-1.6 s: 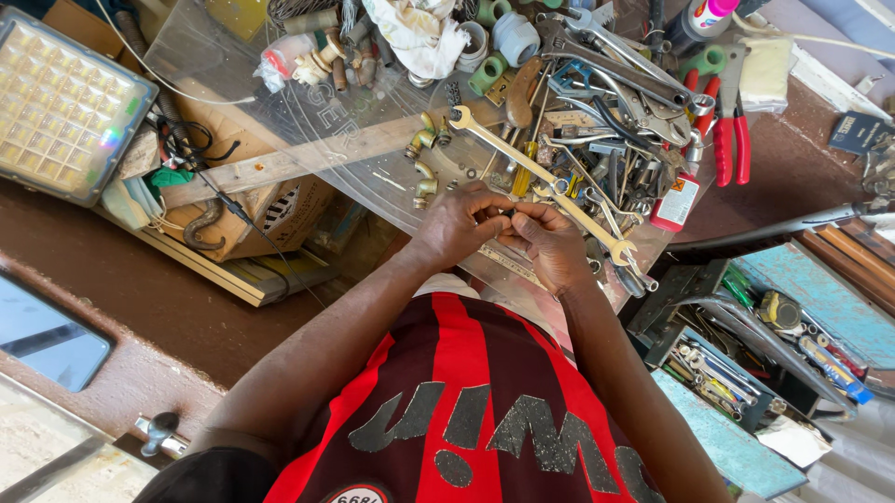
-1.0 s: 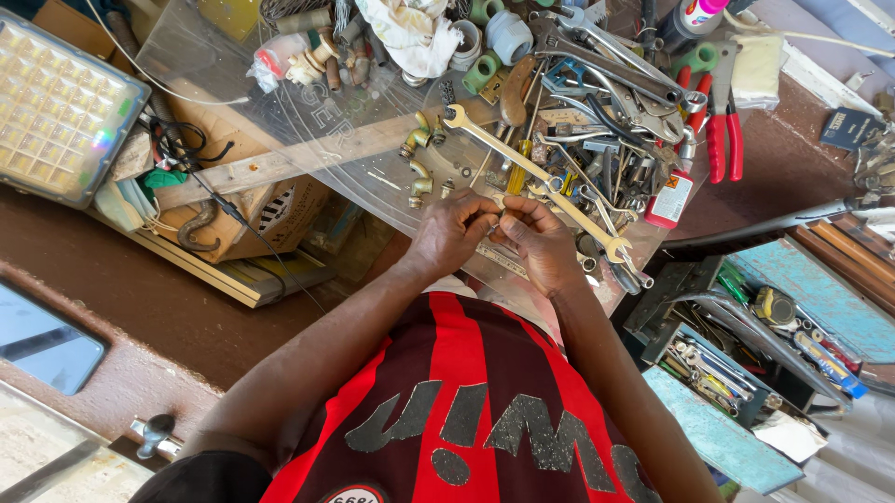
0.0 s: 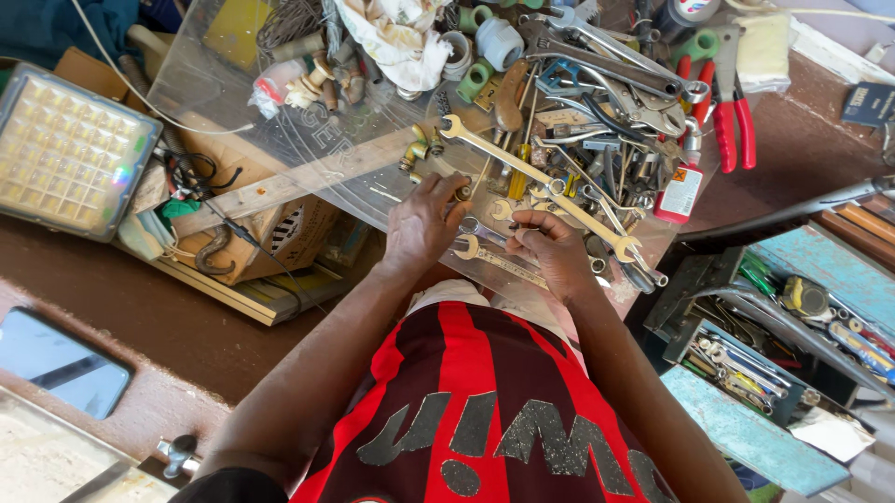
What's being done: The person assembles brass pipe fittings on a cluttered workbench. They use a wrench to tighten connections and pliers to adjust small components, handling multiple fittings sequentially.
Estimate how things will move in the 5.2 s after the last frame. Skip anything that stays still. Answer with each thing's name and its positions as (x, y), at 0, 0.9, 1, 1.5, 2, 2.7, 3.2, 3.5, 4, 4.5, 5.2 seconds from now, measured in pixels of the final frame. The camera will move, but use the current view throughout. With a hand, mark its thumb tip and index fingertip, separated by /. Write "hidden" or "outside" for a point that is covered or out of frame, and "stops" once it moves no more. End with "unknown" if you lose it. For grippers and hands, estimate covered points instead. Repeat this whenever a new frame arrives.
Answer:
brass elbow fitting: (515, 226) (512, 214) (513, 214) (514, 223) (503, 219) (504, 220) (485, 213) (482, 211) (505, 217) (504, 215) (508, 221)
small brass nut with dark ring: (463, 193) (490, 188) (492, 188) (483, 192) (483, 198) (484, 198) (468, 210) (466, 208) (468, 202) (494, 216) (497, 210)
left hand: (466, 204)/(459, 178) (488, 204)/(491, 179) (488, 203)/(490, 181) (477, 197)/(479, 185) (475, 197)/(482, 188) (474, 201)/(479, 187) (468, 209)/(467, 205) (465, 205)/(464, 204) (465, 201)/(478, 188) (505, 231)/(499, 210) (483, 212)/(492, 211)
right hand: (524, 232)/(516, 218) (525, 205)/(511, 210) (526, 204)/(514, 209) (532, 202)/(512, 212) (513, 200)/(502, 209) (513, 199)/(503, 209) (501, 206)/(494, 217) (498, 203)/(492, 216) (514, 195)/(496, 203) (522, 195)/(504, 194) (516, 213)/(508, 211)

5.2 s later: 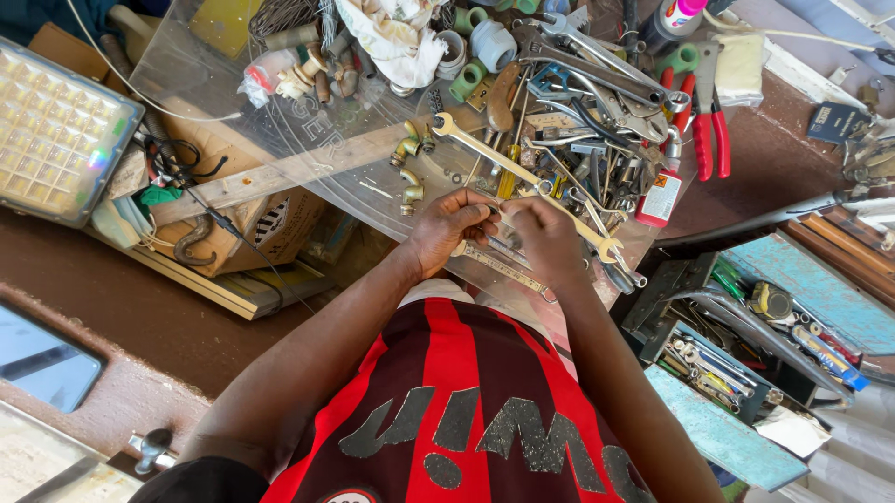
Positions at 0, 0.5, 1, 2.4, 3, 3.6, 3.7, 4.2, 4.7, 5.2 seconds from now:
brass elbow fitting: (506, 221) (512, 220) (525, 221) (530, 224) (521, 228) (556, 226) (546, 232) (516, 213) hidden hidden
small brass nut with dark ring: (496, 210) (502, 207) (512, 209) (502, 208) (501, 209) (465, 191) (462, 194) (477, 209) (483, 211) (502, 216)
left hand: (482, 211)/(490, 210) (499, 213)/(512, 198) (505, 215)/(513, 204) (494, 197)/(507, 216) (490, 194)/(514, 206) (456, 180)/(468, 206) (453, 182)/(463, 206) (482, 213)/(486, 206) (479, 211)/(488, 201) (495, 223)/(504, 209)
right hand: (515, 212)/(507, 210) (511, 216)/(518, 218) (516, 217)/(525, 218) (502, 224)/(511, 211) (497, 222)/(504, 192) (532, 219)/(535, 214) (525, 232)/(530, 217) (516, 220)/(522, 215) (512, 214)/(521, 207) (512, 221)/(515, 208)

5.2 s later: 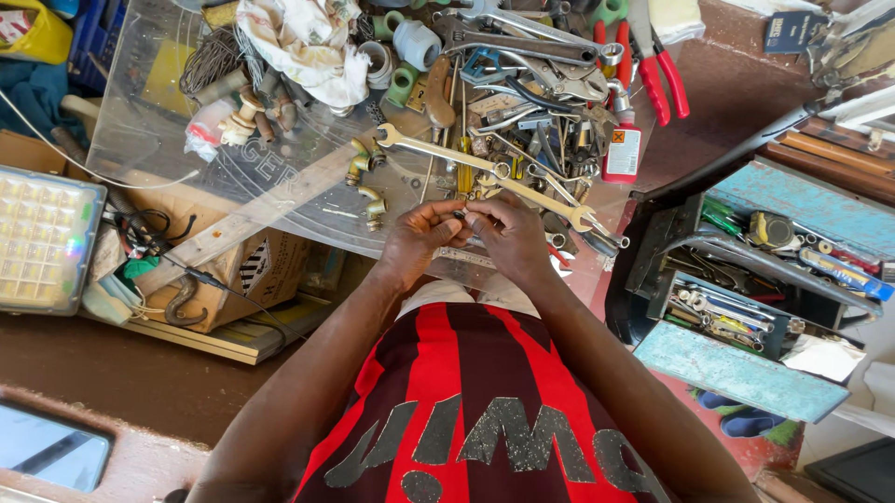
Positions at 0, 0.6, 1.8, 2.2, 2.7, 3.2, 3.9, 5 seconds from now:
small brass nut with dark ring: (460, 214) (465, 224) (469, 222) (473, 218) (480, 218) (481, 213) (475, 208) (479, 204)
left hand: (456, 223)/(463, 206) (463, 232)/(468, 215) (464, 227)/(470, 211) (465, 224)/(475, 206) (471, 228)/(479, 218) (473, 228)/(479, 215) (466, 212)/(482, 198) (471, 212)/(478, 194)
right hand: (469, 217)/(471, 204) (477, 226)/(469, 227) (475, 227)/(472, 225) (478, 232)/(482, 221) (486, 230)/(489, 226) (484, 224)/(495, 221) (475, 223)/(487, 212) (500, 203)/(483, 208)

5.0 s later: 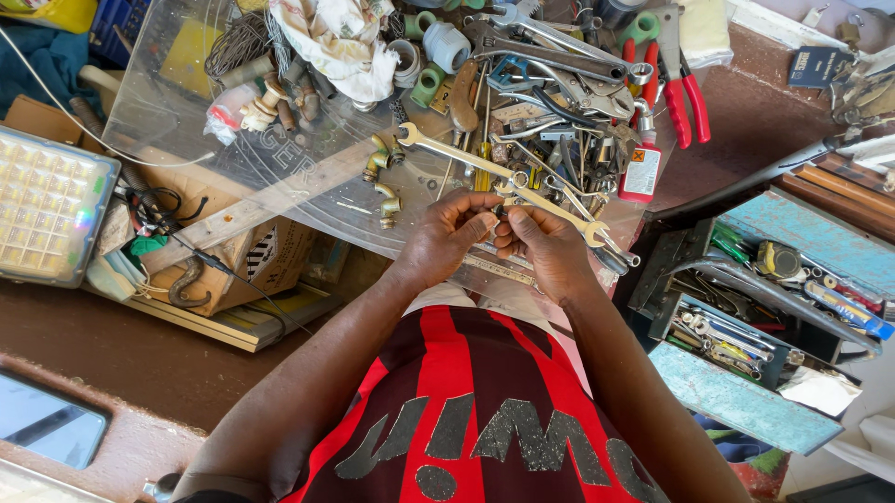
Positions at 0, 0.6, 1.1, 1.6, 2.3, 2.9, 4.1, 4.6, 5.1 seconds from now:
small red bottle with white label: (640, 172) (640, 172) (640, 172) (640, 172) (653, 159) hidden (647, 166) (652, 152) (644, 177)
small brass nut with dark ring: (499, 212) (484, 217) (477, 202) (533, 197) (539, 190) (520, 189) (529, 179) (537, 188) (549, 185)
left hand: (491, 219)/(499, 201) (483, 225)/(480, 210) (477, 200)/(474, 200) (530, 204)/(538, 188) (537, 197)/(538, 183) (512, 194)/(516, 186) (525, 183)/(534, 171) (532, 192)/(538, 181) (543, 189)/(549, 176)
right hand: (520, 213)/(502, 216) (558, 235)/(557, 230) (590, 233)/(596, 227) (615, 216)/(618, 210) (629, 163)/(645, 161) (651, 153)/(635, 155) (640, 168)/(645, 169) (615, 161)/(629, 160) (664, 166)/(669, 163)

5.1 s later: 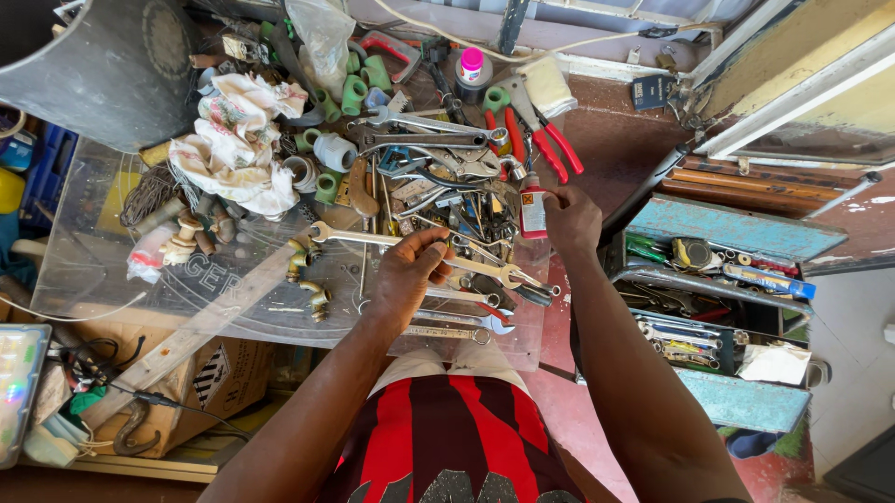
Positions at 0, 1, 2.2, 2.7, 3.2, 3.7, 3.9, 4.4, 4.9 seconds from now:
red-handled combination pliers: (502, 137) (502, 137) (438, 272) (404, 285) (398, 292) (347, 333) (346, 339) (338, 352) (345, 353)
small red bottle with white label: (533, 211) hidden (497, 221) stops
small brass nut with dark ring: (447, 242) (442, 241) (395, 231) (384, 236) (368, 246) (364, 263) (361, 269) (356, 282) (360, 287)
left hand: (441, 248)/(447, 234) (437, 246)/(443, 233) (380, 229)/(411, 227) (369, 239)/(391, 227) (364, 255)/(379, 238) (355, 272)/(368, 259) (348, 275)/(366, 265) (345, 283)/(367, 282) (351, 288)/(373, 285)
right hand: (548, 196)/(553, 192) (511, 195)/(522, 191) (457, 241)/(452, 249) (434, 263)/(433, 281) (412, 300)/(424, 288) (396, 344)/(373, 340) (395, 345)/(375, 348) (396, 350)/(374, 358) (405, 356)/(389, 369)

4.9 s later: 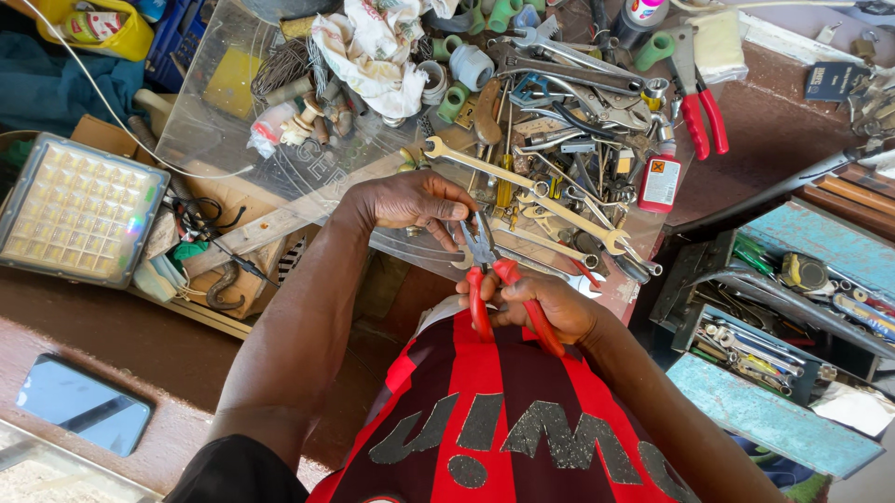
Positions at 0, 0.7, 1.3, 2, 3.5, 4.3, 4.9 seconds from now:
red-handled combination pliers: (489, 265) (490, 263) (497, 258) (484, 239) (510, 226) stops
small brass nut with dark ring: (468, 214) (473, 205) (474, 194) (473, 179) (505, 172) (519, 171) (517, 165)
left hand: (463, 211)/(479, 216) (469, 204)/(486, 204) (465, 186)/(478, 206) (466, 169)/(481, 191) (504, 181)/(512, 176) (516, 177)/(525, 164) (522, 179)/(521, 146)
right hand: (508, 291)/(488, 300) (500, 285)/(473, 284) (523, 277)/(488, 292) (511, 258)/(470, 263) (531, 268)/(509, 264) (537, 276)/(526, 271) (529, 268)/(523, 258)

